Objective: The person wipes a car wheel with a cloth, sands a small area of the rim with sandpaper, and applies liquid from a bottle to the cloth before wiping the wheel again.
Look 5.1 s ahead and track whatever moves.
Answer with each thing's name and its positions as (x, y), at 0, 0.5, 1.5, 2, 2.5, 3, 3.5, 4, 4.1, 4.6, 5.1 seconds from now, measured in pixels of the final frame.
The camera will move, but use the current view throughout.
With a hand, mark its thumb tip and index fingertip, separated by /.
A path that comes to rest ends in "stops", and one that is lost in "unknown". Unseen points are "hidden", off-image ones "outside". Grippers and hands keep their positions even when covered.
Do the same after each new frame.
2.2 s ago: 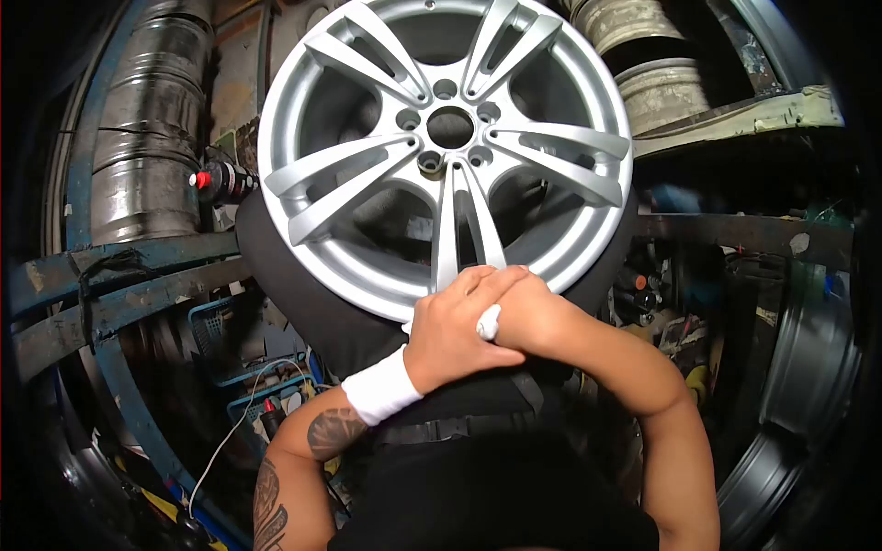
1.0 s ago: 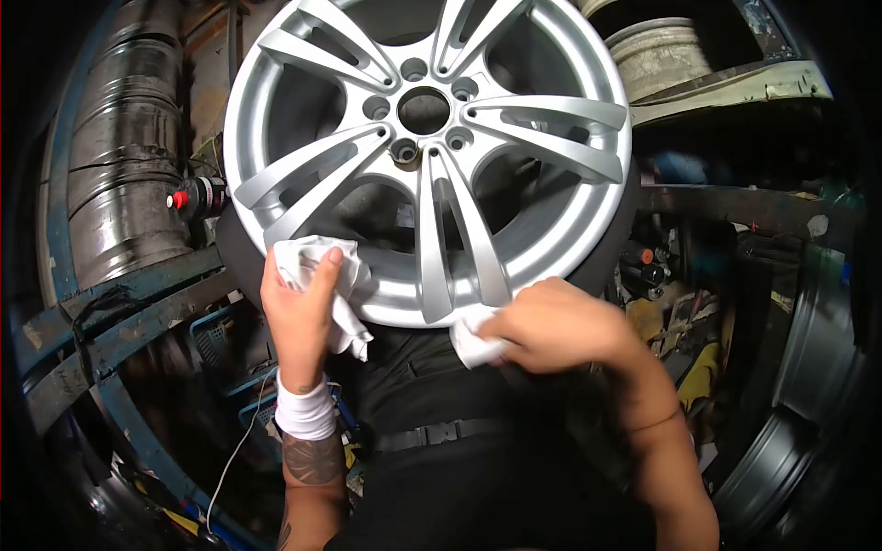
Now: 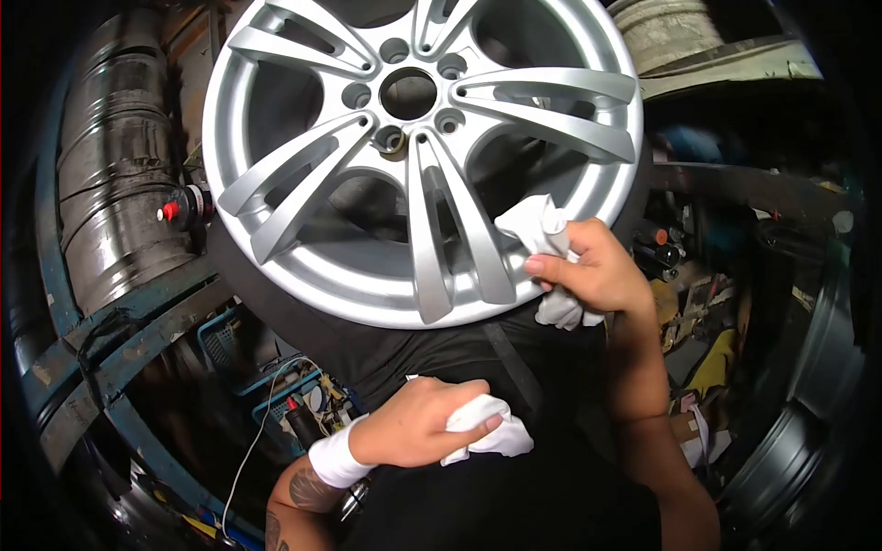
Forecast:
large white cloth: (549, 251) (487, 326) (470, 322) (456, 322) (457, 310) (462, 323) (445, 337) (423, 318) (427, 315) (435, 309) (413, 296)
small white cloth: (485, 427) (400, 367) (429, 371) (391, 351) (362, 336) (324, 272) (332, 277) (534, 338) (545, 350) (545, 344) (522, 324)
left hand: (496, 418)/(477, 412) (400, 377)/(380, 364) (435, 384)/(434, 359) (406, 350)/(392, 351) (363, 324)/(358, 326) (323, 247)/(317, 257) (330, 251)/(321, 259) (536, 365)/(547, 323) (549, 384)/(559, 330) (532, 366)/(562, 346) (509, 369)/(545, 326)
right hand: (525, 264)/(528, 265) (516, 341)/(511, 333) (489, 348)/(504, 342) (462, 352)/(480, 326) (480, 330)/(484, 317) (494, 347)/(485, 328) (453, 368)/(478, 352) (479, 377)/(474, 363) (479, 374)/(472, 360) (481, 370)/(463, 352) (488, 373)/(460, 354)

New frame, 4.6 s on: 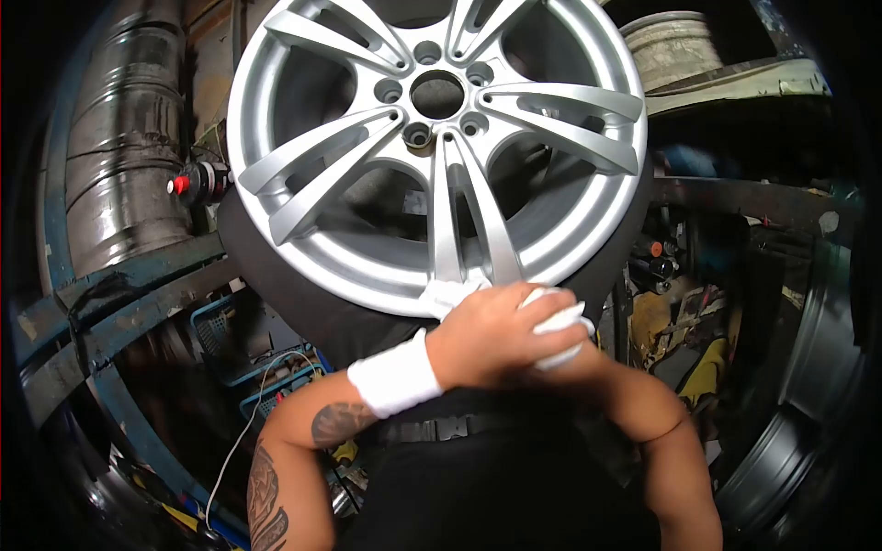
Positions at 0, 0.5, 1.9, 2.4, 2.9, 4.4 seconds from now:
large white cloth: (452, 293) (432, 279) (428, 296) (552, 307) (524, 308) (460, 302)
small white cloth: (558, 328) (538, 308) (538, 328) (532, 338) (537, 340) (561, 344)
left hand: (545, 351)/(575, 329) (523, 354)/(562, 307) (524, 372)/(565, 323) (537, 397)/(572, 334) (534, 376)/(578, 326) (550, 373)/(582, 345)
right hand: (494, 355)/(478, 336) (501, 358)/(476, 337) (487, 351)/(467, 332) (460, 310)/(451, 298) (447, 305)/(443, 295) (505, 375)/(484, 348)

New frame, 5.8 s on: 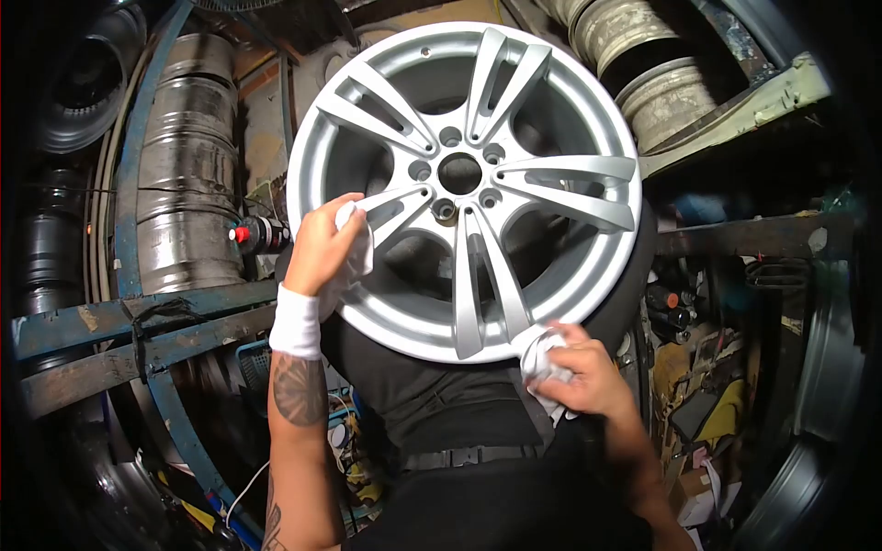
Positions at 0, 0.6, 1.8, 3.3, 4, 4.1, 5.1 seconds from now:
large white cloth: (543, 361) (575, 330) (654, 209) (654, 205) stops
small white cloth: (354, 241) (367, 251) (358, 271) (378, 389) (379, 388) (374, 379) (314, 253)
left hand: (359, 209)/(356, 209) (365, 214)/(364, 238) (320, 241)/(345, 220) (458, 367)/(467, 336) (472, 370)/(474, 340) (464, 370)/(473, 345) (314, 244)/(321, 242)
right hand: (535, 386)/(532, 368) (577, 317)/(556, 318) (669, 181)/(652, 187) (666, 171)/(653, 164) (666, 174)/(656, 186) (665, 173)/(655, 181) (664, 173)/(648, 162)

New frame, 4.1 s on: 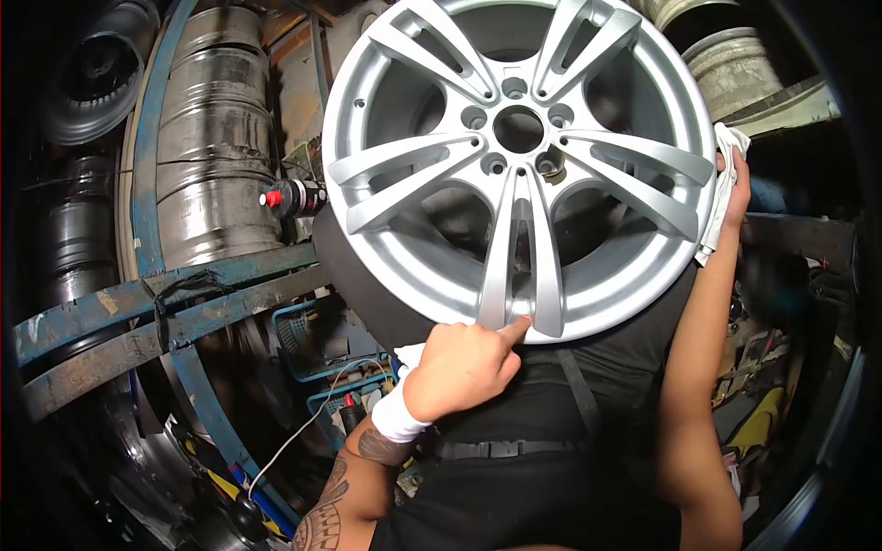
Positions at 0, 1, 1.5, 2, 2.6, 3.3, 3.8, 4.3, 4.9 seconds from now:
large white cloth: (722, 182) (717, 183) (715, 144) (726, 144) (490, 329) (523, 336) (517, 332) (507, 339) (568, 341)
small white cloth: (409, 358) (346, 218) (372, 306) (416, 309) (384, 175) (364, 74) (282, 33) (263, 78) (295, 211)
left hand: (509, 354)/(520, 325) (346, 208)/(355, 206) (470, 253)/(477, 244) (505, 280)/(516, 273) (492, 327)/(496, 309) (413, 22)/(387, 13) (401, 24)/(384, 11) (374, 15)/(356, 9) (392, 142)/(367, 162)
right hand: (734, 150)/(724, 158) (731, 149)/(714, 135) (715, 136)/(702, 127) (730, 146)/(719, 136) (526, 352)/(510, 327) (536, 325)/(531, 319) (532, 324)/(528, 318) (530, 324)/(526, 315) (602, 320)/(602, 306)

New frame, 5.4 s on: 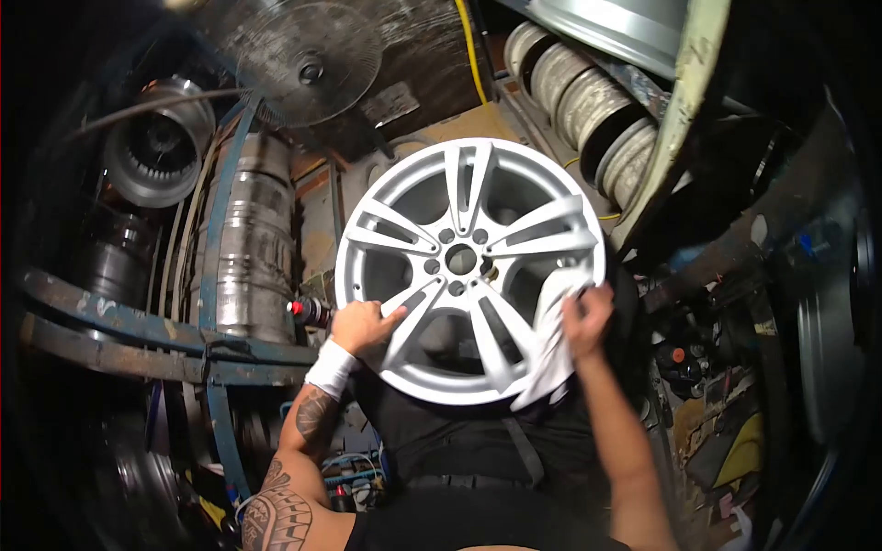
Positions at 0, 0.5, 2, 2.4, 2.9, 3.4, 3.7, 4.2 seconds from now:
silver alloy car wheel: (463, 262) (481, 260) (491, 255) (465, 264) stops
large white cloth: (554, 335) (490, 156) (501, 193) (497, 244) (480, 256) (481, 270) stops
small white cloth: (384, 363) (483, 424) hidden (360, 469) (347, 466) (358, 423) (432, 415) (414, 415)
small gray sandpaper piece: hidden hidden hidden hidden hidden (389, 412) (495, 412) (485, 382)
left hand: (404, 312)/(373, 318) (505, 366)/(500, 356) (400, 376)/(400, 374) (332, 446)/(323, 441) (328, 450)/(324, 452) (370, 413)/(362, 407) (456, 419)/(460, 394) (436, 386)/(440, 386)
right hand: (566, 297)/(570, 298) (466, 141)/(473, 138) (512, 204)/(509, 198) (508, 278)/(503, 259) (491, 296)/(481, 283) (446, 397)/(435, 373) (478, 427)/(480, 418) (477, 386)/(488, 394)

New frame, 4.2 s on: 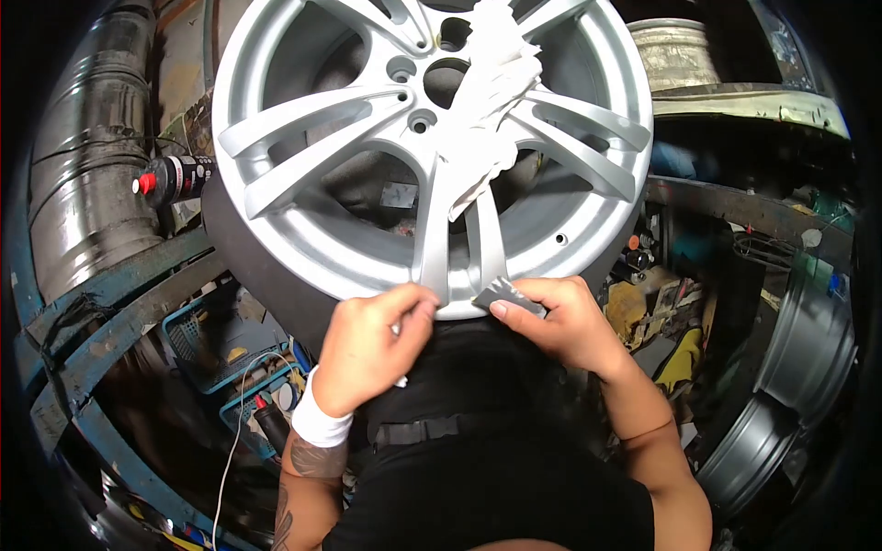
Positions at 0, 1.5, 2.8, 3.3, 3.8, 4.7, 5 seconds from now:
small white cloth: (398, 361) (365, 348) (311, 336) (307, 335) stops
small gray sandpaper piece: (507, 296) (464, 293) (498, 310) (467, 291) (456, 292) stops
left hand: (426, 306)/(429, 302) (388, 275)/(389, 278) (346, 273)/(379, 279) (342, 274)/(376, 282) (339, 276)/(373, 285) (333, 269)/(372, 275) (338, 275)/(371, 282)
right hand: (499, 306)/(508, 312) (479, 304)/(486, 305) (494, 318)/(483, 301) (475, 316)/(468, 298) (468, 302)/(483, 306) (476, 300)/(487, 304) (468, 302)/(478, 305)

